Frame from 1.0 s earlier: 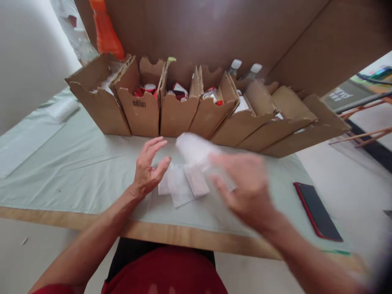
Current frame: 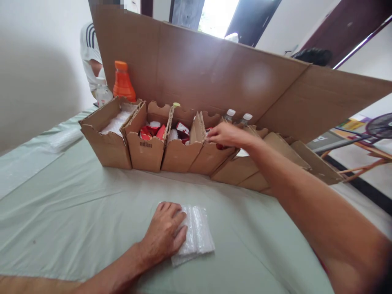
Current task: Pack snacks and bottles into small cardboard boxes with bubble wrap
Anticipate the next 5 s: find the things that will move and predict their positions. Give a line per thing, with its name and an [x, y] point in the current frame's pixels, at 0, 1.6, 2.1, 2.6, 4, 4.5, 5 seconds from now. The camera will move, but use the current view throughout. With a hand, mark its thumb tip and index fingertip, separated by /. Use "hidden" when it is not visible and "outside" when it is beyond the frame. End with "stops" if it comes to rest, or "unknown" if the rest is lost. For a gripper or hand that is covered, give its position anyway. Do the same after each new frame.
left hand: [183, 222]/[187, 217] [181, 223]/[187, 210] [177, 216]/[184, 208] [167, 203]/[172, 195] [170, 204]/[176, 197] [167, 202]/[174, 194] [168, 202]/[175, 195]

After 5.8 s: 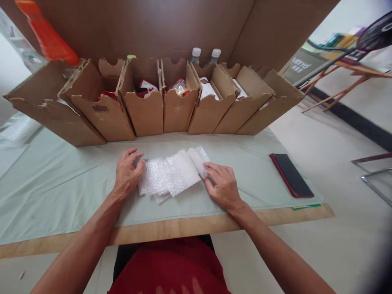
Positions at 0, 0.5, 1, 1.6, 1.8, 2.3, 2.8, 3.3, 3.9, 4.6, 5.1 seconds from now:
stack of bubble wrap pieces: [171, 173] [171, 173] [171, 173] [171, 173] [171, 173] [171, 173] [171, 173] [171, 173] [174, 179] [134, 198] [8, 176]
large pinkish bubble wrap sheet: [63, 89] [63, 89] [56, 67] [36, 0] [121, 92] [140, 178] [165, 168] [167, 171] [163, 172] [126, 195] outside
left hand: [142, 160]/[143, 156] [142, 158]/[146, 151] [144, 157]/[147, 153] [127, 148]/[127, 137] [107, 156]/[118, 137] [104, 188]/[120, 152] [137, 179]/[132, 175] [176, 164]/[168, 146] [178, 170]/[168, 166] [142, 182]/[140, 177] outside
right hand: [207, 175]/[202, 174] [155, 113]/[143, 109] unknown

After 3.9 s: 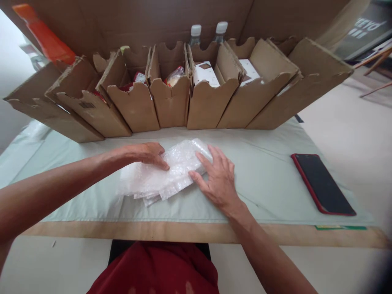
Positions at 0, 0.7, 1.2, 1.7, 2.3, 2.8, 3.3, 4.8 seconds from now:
stack of bubble wrap pieces: [164, 178] [123, 194] [27, 167] [49, 135] [35, 149] stops
large pinkish bubble wrap sheet: [156, 170] [117, 190] [20, 163] [42, 133] [31, 146] [31, 146] hidden hidden
flat bubble wrap pouch: hidden [177, 162] [177, 162] [177, 162] [176, 162] [122, 165] [31, 159] hidden
loosely folded bubble wrap piece: hidden [188, 148] [187, 147] [185, 147] [199, 149] [179, 159] [156, 171] [9, 165]
left hand: [168, 168]/[158, 163] [124, 180]/[127, 174] outside/[10, 150] [19, 137]/[4, 124] [159, 156]/[156, 146] [93, 167]/[104, 156] [30, 172]/[22, 161] outside/[3, 144]
right hand: [189, 171]/[192, 156] [187, 160]/[186, 147] unknown

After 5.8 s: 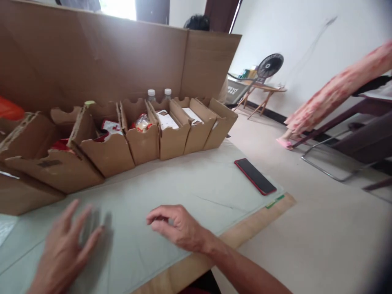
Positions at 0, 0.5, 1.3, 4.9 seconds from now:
cardboard box with red snack packets: [220, 123] [220, 124] [207, 161] [142, 162]
left hand: [92, 228]/[92, 205] [141, 223]/[142, 203] [141, 219]/[139, 204] outside
right hand: [150, 226]/[142, 226] [221, 126]/[216, 118] [174, 137]/[181, 144] unknown

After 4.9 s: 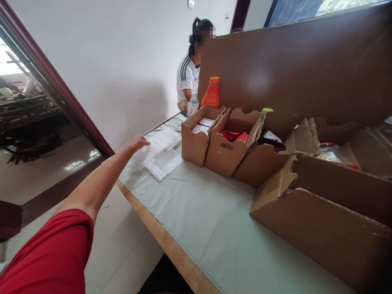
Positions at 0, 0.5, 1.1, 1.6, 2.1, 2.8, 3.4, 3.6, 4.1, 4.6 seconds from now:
long bubble wrap strip: [153, 143] [154, 144] [176, 229] [202, 265] [208, 253] [209, 249] [215, 221] [215, 221] [215, 229] [218, 238]
left hand: [151, 141]/[147, 140] [155, 129]/[152, 129] [173, 213]/[175, 195] [185, 265]/[186, 264] [192, 285]/[190, 277] [185, 278]/[191, 272] [196, 243]/[197, 216] [194, 242]/[198, 219] [195, 249]/[203, 240] [197, 263]/[208, 254]

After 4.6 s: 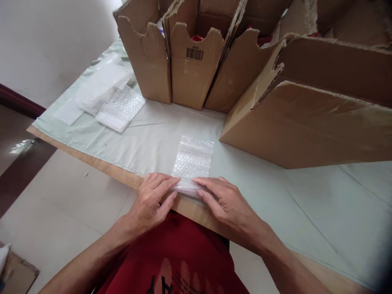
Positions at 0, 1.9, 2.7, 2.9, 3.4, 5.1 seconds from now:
cardboard box with red snack packets: [306, 105] [306, 105] [306, 105] [306, 105] [306, 105] outside
long bubble wrap strip: [193, 166] [286, 201] [352, 111] [333, 122] [381, 110] [381, 110]
left hand: [174, 191]/[183, 181] [257, 184]/[293, 142] [286, 118]/[323, 111] [288, 119]/[325, 112] [283, 116]/[362, 79] [308, 236]/[381, 221]
right hand: [199, 186]/[189, 181] [313, 201]/[299, 198] [376, 118]/[370, 121] [364, 134]/[367, 138] outside outside

